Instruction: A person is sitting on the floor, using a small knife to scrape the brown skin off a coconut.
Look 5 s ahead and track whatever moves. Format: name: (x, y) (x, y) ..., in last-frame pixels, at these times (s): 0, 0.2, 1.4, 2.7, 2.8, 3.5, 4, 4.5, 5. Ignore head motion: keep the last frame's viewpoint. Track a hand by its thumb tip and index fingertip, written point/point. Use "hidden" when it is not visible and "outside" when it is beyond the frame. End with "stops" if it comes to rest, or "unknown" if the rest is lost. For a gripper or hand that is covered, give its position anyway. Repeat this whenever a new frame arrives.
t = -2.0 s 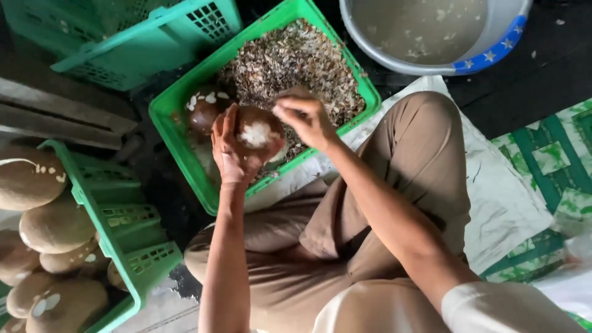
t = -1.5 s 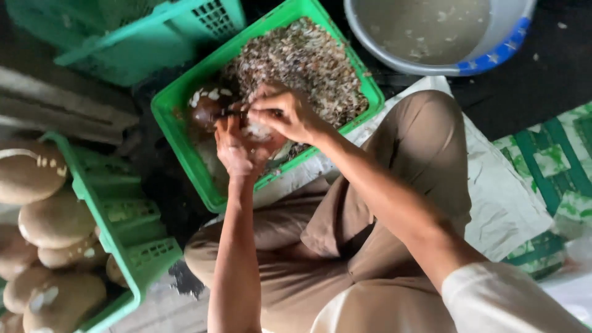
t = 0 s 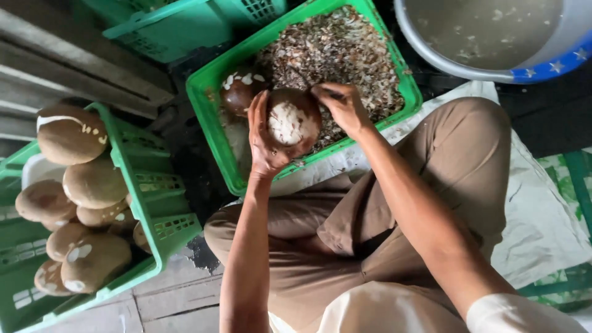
partly peeled coconut: (291, 119) (290, 118) (286, 120) (288, 123) (290, 122) (300, 115) (291, 120) (291, 116) (285, 130)
small dark knife: (310, 83) (305, 80) hidden (268, 109) (302, 86) hidden hidden hidden hidden
left hand: (314, 145)/(266, 93) (314, 149)/(261, 90) (314, 130)/(267, 101) (315, 131)/(269, 96) (312, 133)/(264, 97) (307, 142)/(265, 93) (295, 147)/(258, 98) (300, 139)/(260, 93) (309, 145)/(260, 103)
right hand: (312, 93)/(308, 92) (313, 93)/(306, 91) (272, 100)/(272, 103) (282, 112)/(280, 111) (310, 91)/(305, 88) (305, 78)/(310, 87) (299, 79)/(295, 79) unknown

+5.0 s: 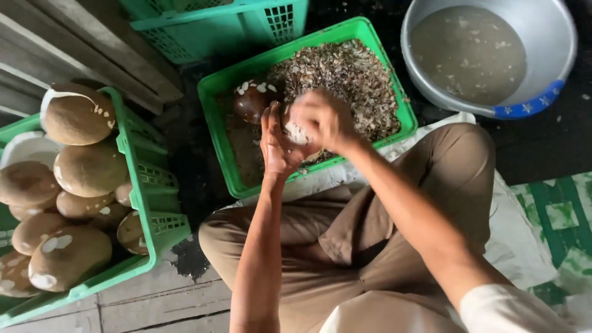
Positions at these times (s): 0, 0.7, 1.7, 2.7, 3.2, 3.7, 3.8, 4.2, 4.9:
partly peeled coconut: (299, 130) (295, 124) (300, 122) stops
small dark knife: hidden (271, 110) (292, 89) (314, 87) (304, 90) (293, 92) (294, 89) (303, 93) (302, 91)
left hand: (321, 145)/(277, 102) (320, 133)/(274, 97) (319, 132)/(276, 97) (326, 147)/(282, 88) (324, 143)/(288, 101) (324, 138)/(287, 98) (323, 140)/(285, 97) (322, 138)/(281, 97) (324, 136)/(290, 97)
right hand: (295, 120)/(291, 118) (290, 110)/(287, 108) (301, 102)/(302, 103) (321, 95)/(317, 93) (293, 102)/(294, 103) (300, 101)/(297, 103) (304, 91)/(302, 93) (309, 107)/(306, 109) (309, 98)/(307, 98)

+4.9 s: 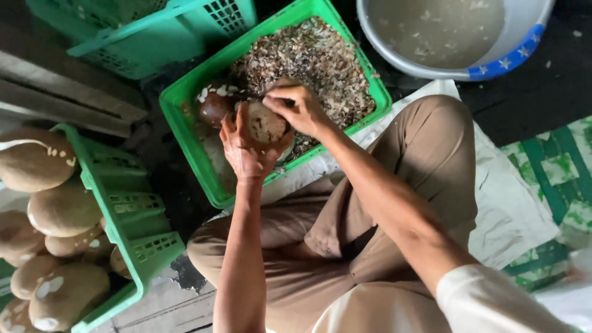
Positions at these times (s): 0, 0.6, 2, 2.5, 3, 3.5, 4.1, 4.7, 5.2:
small dark knife: (256, 97) (264, 91) (265, 91) (270, 90) (245, 113) (234, 135) (234, 136) (272, 87) (247, 102)
left hand: (291, 138)/(247, 103) (286, 131)/(242, 96) (289, 140)/(244, 106) (283, 149)/(239, 108) (280, 143)/(238, 114) (284, 130)/(237, 107) (283, 132)/(237, 109) (287, 142)/(246, 104) (288, 131)/(249, 104)
right hand: (265, 103)/(264, 103) (271, 99)/(270, 96) (272, 98)/(269, 96) (279, 97)/(275, 96) (260, 122)/(260, 122) (251, 132)/(250, 129) (252, 131)/(251, 128) (277, 93)/(274, 93) (256, 109)/(255, 105)

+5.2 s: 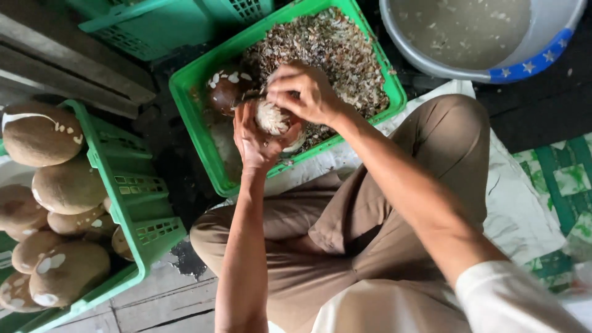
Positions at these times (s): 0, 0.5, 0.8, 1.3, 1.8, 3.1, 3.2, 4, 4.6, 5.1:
small dark knife: (261, 93) (246, 118) (248, 119) (262, 92) (259, 90) (249, 117) (249, 104) (253, 100) (287, 88) (281, 84)
left hand: (299, 126)/(261, 96) (297, 128)/(260, 97) (293, 122)/(259, 98) (297, 126)/(260, 100) (299, 128)/(259, 99) (297, 135)/(259, 97) (297, 139)/(262, 104) (293, 138)/(255, 100) (294, 139)/(259, 97) (306, 129)/(242, 95)
right hand: (269, 101)/(269, 97) (263, 112)/(265, 112) (263, 120)/(261, 116) (269, 97)/(271, 99) (264, 99)/(268, 98) (268, 113)/(267, 111) (264, 105)/(264, 104) (262, 106)/(263, 106) (297, 94)/(293, 93) (293, 95)/(290, 97)

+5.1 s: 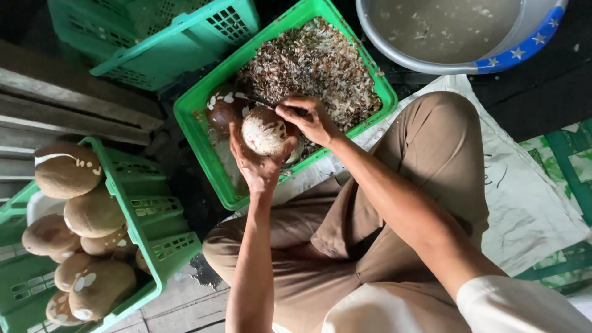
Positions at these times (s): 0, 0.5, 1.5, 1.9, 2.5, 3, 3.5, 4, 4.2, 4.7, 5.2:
partly peeled coconut: (265, 131) (271, 130) (275, 133) (275, 129) (277, 130) (274, 127) (272, 129) (271, 130) (271, 130) (273, 126) (270, 125)
small dark knife: (266, 104) (280, 105) (265, 103) (266, 102) (267, 101) (263, 101) (255, 109) (276, 99) (273, 104) (254, 105) (248, 105)
left hand: (295, 143)/(232, 118) (299, 147)/(244, 110) (296, 149)/(252, 112) (292, 147)/(251, 107) (299, 149)/(256, 110) (293, 145)/(255, 108) (292, 141)/(253, 109) stops
right hand: (279, 112)/(277, 114) (281, 114)/(280, 115) (266, 110)/(269, 111) (277, 110)/(275, 110) (272, 110)/(273, 112) (269, 106)/(270, 108) (266, 110)/(270, 110) (286, 108)/(281, 109) (282, 112)/(278, 112) (261, 114)/(261, 115) (257, 109)/(259, 112)

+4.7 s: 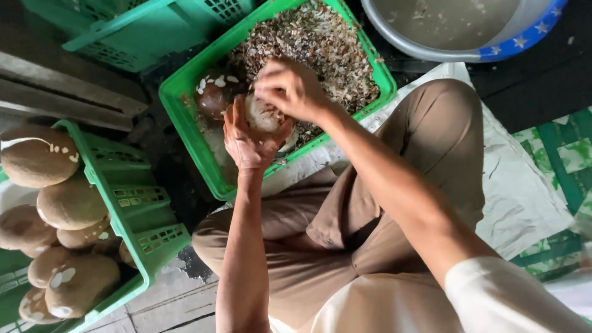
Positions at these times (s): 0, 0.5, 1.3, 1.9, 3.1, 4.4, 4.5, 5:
small dark knife: (249, 91) (242, 90) (241, 122) (250, 82) (251, 95) (257, 90) (239, 114) (251, 90)
right hand: (257, 100)/(256, 102) (252, 95)/(254, 99) (259, 116)/(259, 112) (249, 92)/(253, 91) (259, 104)/(260, 105) (266, 94)/(268, 94) (256, 106)/(259, 105) (257, 100)/(258, 102)

